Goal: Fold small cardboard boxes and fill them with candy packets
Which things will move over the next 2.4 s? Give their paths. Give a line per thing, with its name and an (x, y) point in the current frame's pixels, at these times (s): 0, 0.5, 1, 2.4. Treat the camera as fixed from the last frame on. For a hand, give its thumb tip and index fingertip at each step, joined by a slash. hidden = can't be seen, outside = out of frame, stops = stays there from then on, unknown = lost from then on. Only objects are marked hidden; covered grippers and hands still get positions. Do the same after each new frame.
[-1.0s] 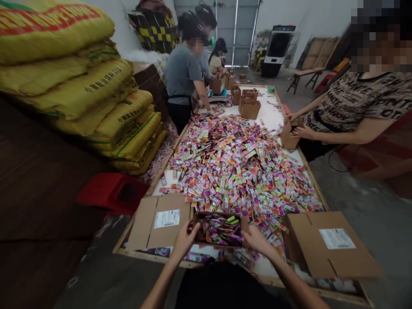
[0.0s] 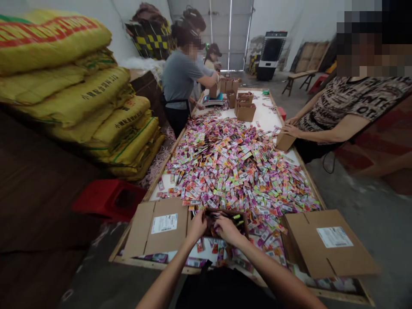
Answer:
right hand: (221, 228)/(215, 228) (214, 229)/(209, 218) (229, 232)/(223, 224) unknown

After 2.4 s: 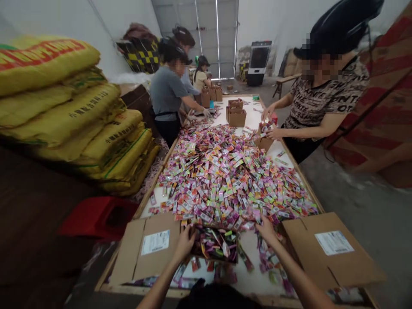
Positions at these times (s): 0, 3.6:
small cardboard box: (216, 243) (293, 193)

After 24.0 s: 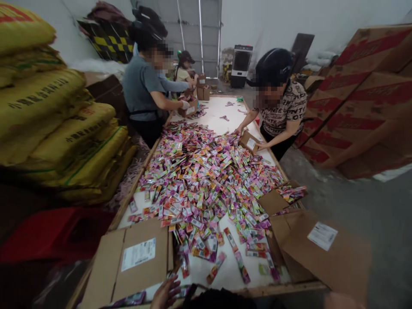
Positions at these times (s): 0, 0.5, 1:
small cardboard box: hidden (256, 254) (217, 257)
left hand: (173, 276)/(176, 277) (211, 268)/(214, 227) (200, 281)/(187, 243)

